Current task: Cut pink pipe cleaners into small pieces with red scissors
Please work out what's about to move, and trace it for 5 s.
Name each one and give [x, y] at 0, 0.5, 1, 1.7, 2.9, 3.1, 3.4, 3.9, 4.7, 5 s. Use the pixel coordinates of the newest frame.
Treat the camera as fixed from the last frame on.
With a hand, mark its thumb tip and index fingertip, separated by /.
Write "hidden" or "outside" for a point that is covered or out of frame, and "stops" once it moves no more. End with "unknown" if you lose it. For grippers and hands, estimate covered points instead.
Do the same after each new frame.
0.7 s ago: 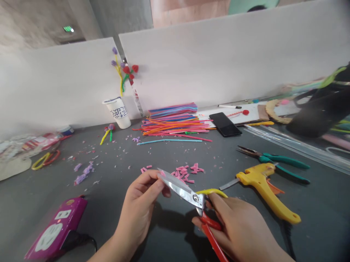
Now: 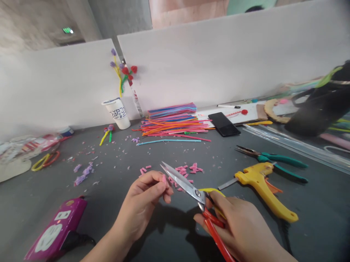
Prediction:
scissors with red and yellow handles: [200, 196] [202, 181] [197, 187] [200, 197] [196, 197] stops
short pink pipe cleaner piece: [164, 179] [192, 209] [178, 194] [160, 175] [159, 175] [159, 175] stops
left hand: [166, 184]/[167, 186] [195, 213]/[195, 218] [186, 208]/[192, 214] [163, 181]/[164, 180] [162, 181]/[163, 182] [161, 181]/[162, 182] [161, 181]/[161, 183] [161, 181]/[162, 182] [160, 179]/[161, 181] [159, 180]/[161, 179]
right hand: [197, 215]/[211, 215] [194, 203]/[196, 206] [194, 204]/[201, 207] [197, 216]/[210, 203] [197, 210]/[210, 206] [196, 211]/[210, 207] [191, 216]/[207, 204] [192, 214]/[207, 204] [193, 211]/[208, 204] [194, 212]/[209, 207]

